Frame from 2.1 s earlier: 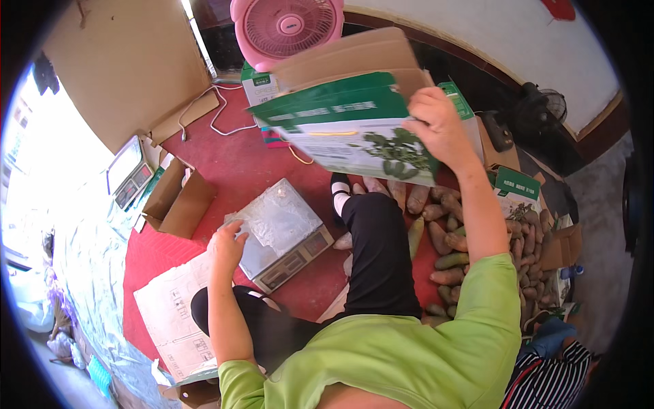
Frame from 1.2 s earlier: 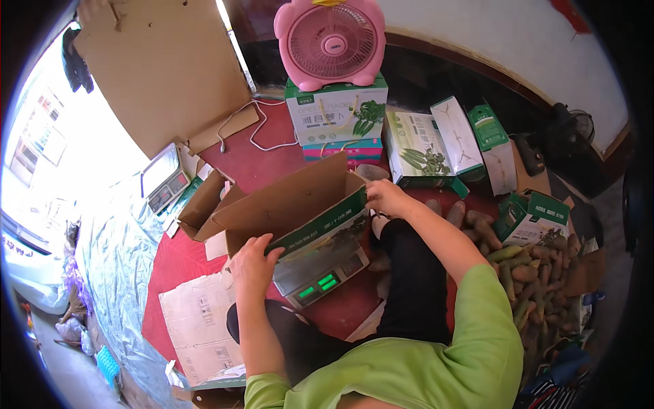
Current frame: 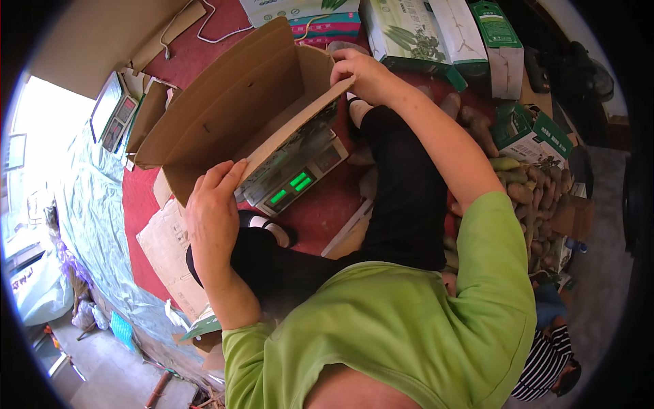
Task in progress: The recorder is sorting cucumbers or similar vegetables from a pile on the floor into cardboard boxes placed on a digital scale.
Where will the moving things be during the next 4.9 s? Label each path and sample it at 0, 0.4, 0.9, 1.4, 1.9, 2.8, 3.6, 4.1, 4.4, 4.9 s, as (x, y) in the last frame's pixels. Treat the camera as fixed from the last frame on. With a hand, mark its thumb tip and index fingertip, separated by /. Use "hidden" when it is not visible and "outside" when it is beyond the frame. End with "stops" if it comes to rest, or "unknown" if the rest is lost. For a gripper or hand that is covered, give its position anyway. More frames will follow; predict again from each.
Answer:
green and white printed cardboard box: (250, 128) (259, 122) (275, 122) (280, 120) (269, 113) (254, 133) (247, 124) (267, 119) stops
large brown radish: hidden hidden hidden (406, 161) (402, 156) (425, 92) (265, 134) hidden hidden hidden
left hand: (229, 187)/(240, 163) (239, 190)/(258, 156) (234, 198)/(240, 172) (248, 178)/(259, 152) (248, 189)/(260, 157) (245, 195)/(255, 164) (248, 195)/(255, 168) (240, 192)/(253, 163) (236, 192)/(249, 162) (235, 194)/(248, 163)
right hand: (342, 87)/(335, 82) (349, 85)/(341, 82) (377, 58)/(371, 50) (416, 178)/(418, 174) (400, 176)/(411, 158) (430, 127)/(435, 92) (297, 128)/(277, 115) (317, 65)/(302, 46) (432, 114)/(433, 107) (430, 179)/(443, 174)

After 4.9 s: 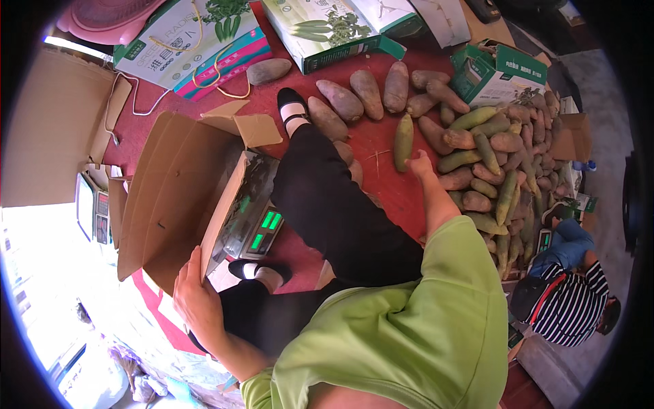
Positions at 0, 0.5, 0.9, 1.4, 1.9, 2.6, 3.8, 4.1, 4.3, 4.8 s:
green and white printed cardboard box: (196, 199) (194, 198) (190, 206) (186, 219) (185, 224) (190, 214) (197, 204) (197, 197) (194, 202) (186, 221)
tapered green radish: (404, 142) (388, 136) (384, 144) (318, 132) (148, 250) hidden hidden hidden hidden (202, 239)
short brown radish: (460, 139) (460, 139) (460, 139) (460, 139) (460, 139) (460, 139) (461, 139) (461, 141) (459, 139) (396, 82)
left hand: (198, 280)/(196, 250) (201, 280)/(198, 250) (204, 277)/(197, 248) (211, 276)/(201, 249) (205, 275)/(202, 245) (203, 278)/(200, 248) (187, 274)/(185, 258) (195, 270)/(192, 252) (198, 272)/(195, 254) (216, 273)/(206, 249)
right hand: (405, 162)/(418, 151) (383, 153)/(396, 147) (392, 151)/(398, 152) (391, 125)/(380, 106) (197, 197)/(197, 168) (158, 184)/(147, 175) (444, 140)/(439, 129) (449, 144)/(446, 138) (454, 139)/(450, 127) (416, 87)/(416, 56)

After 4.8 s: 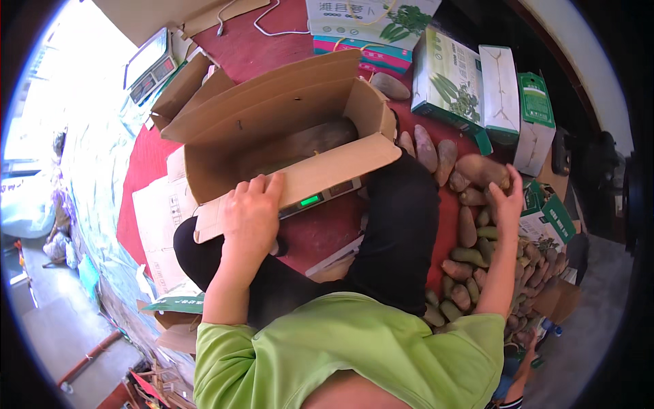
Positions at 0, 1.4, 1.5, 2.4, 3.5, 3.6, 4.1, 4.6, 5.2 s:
green and white printed cardboard box: (281, 138) (296, 135) (302, 136) (298, 132) (291, 135) (286, 136) (282, 141) (272, 142) (284, 142)
short brown radish: (482, 171) (286, 155) hidden hidden hidden hidden hidden hidden hidden
slender green radish: (498, 261) (498, 261) (498, 261) (491, 258) (489, 244) (498, 218) (435, 119) (269, 157) hidden
left hand: (267, 201)/(277, 174) (250, 193)/(268, 168) (251, 189)/(268, 164) (244, 174)/(258, 155) (255, 184)/(266, 165) (263, 187)/(271, 168) (274, 193)/(276, 169) (271, 196)/(278, 171) (258, 188)/(270, 160)
right hand: (494, 184)/(507, 164) (446, 184)/(450, 175) (446, 214)/(451, 207) (490, 265)/(500, 271) (492, 244)/(496, 243) (506, 234)/(509, 230) (466, 123)/(466, 98) (339, 141)/(337, 120) (468, 240)/(470, 236)

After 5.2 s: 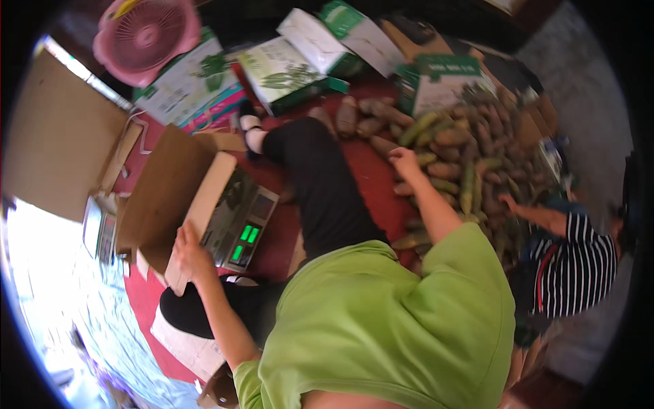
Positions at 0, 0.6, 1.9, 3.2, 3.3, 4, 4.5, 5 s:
long yellow-green radish: (467, 189) (467, 189) (462, 184) (181, 188) (177, 201) stops
left hand: (193, 244)/(187, 221) (186, 249)/(181, 221) (182, 250)/(176, 224) (193, 247)/(186, 222) (191, 249)/(185, 224) (178, 254)/(173, 228) (184, 251)/(179, 225) (192, 250)/(186, 223)
right hand: (390, 156)/(389, 152) (403, 217)/(402, 214) (447, 198)/(458, 203) (196, 163)/(193, 148) (200, 154)/(197, 145) (450, 208)/(455, 204) (467, 215)/(483, 226) (467, 209)/(479, 213)

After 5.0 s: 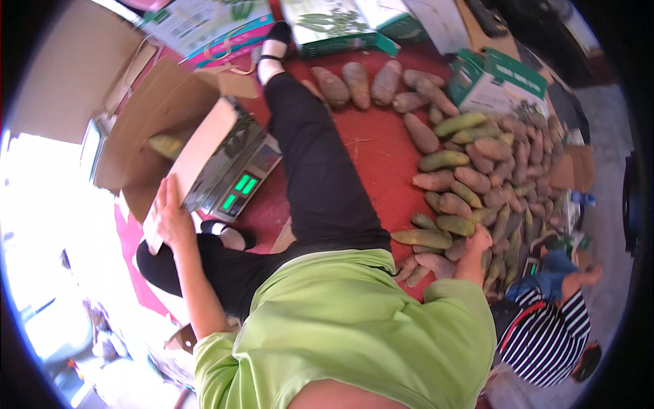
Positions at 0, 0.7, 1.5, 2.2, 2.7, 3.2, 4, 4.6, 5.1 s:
green and white printed cardboard box: (179, 143) (167, 149) (163, 155) (161, 161) (159, 161) (160, 162) (175, 149) (184, 145) (181, 149)
long yellow-green radish: (168, 146) (168, 146) (168, 146) (166, 159) (171, 162) (170, 157) (190, 133) stops
thick green radish: (457, 225) (442, 204) (144, 110) hidden hidden hidden hidden hidden hidden
left hand: (174, 205)/(170, 175) (182, 201)/(175, 175) (186, 205)/(178, 178) (187, 205)/(182, 180) (187, 203)/(181, 180) (187, 202)/(181, 179) (181, 205)/(175, 176) (173, 199)/(168, 171) (173, 200)/(167, 172)
right hand: (477, 223)/(487, 230) (468, 186)/(480, 177) (175, 97)/(161, 78) (167, 149)/(169, 136) (165, 156)/(166, 144) (169, 154)/(166, 140) (355, 78)/(358, 71) (390, 240)/(391, 240) (404, 233)/(403, 225)

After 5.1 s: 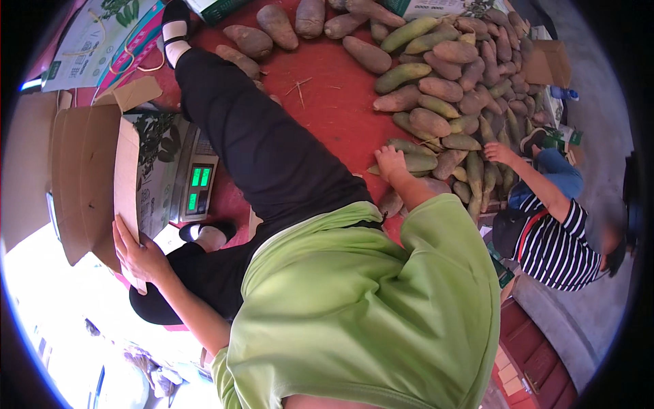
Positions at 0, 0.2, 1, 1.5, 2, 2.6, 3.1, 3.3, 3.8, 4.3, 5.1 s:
green and white printed cardboard box: (118, 184) (117, 184) (108, 193) (107, 195) (106, 200) (109, 195) (115, 185) (117, 186) (118, 184) (114, 187) (108, 191)
pointed green radish: (411, 164) (409, 162) (395, 130) (293, 27) (30, 261) hidden hidden hidden hidden hidden hidden
small dark green radish: (409, 147) (409, 147) (409, 147) (409, 147) (409, 147) (409, 147) (409, 147) (409, 147) (409, 147) (410, 153) (376, 124)
left hand: (135, 236)/(115, 215) (136, 240)/(115, 218) (144, 235)/(120, 212) (147, 234)/(122, 213) (147, 234)/(122, 213) (145, 233)/(122, 212) (140, 233)/(119, 212) (137, 236)/(116, 215) (137, 239)/(116, 219) unknown
right hand: (383, 164)/(379, 155) (382, 171)/(377, 162) (397, 138)/(398, 120) (300, 30)/outside (46, 210)/(22, 202) (290, 44)/(288, 29) (366, 173)/(367, 171) (351, 172)/(352, 172) (386, 151)/(390, 135) (395, 153)/(388, 143) (374, 117)/(376, 99)

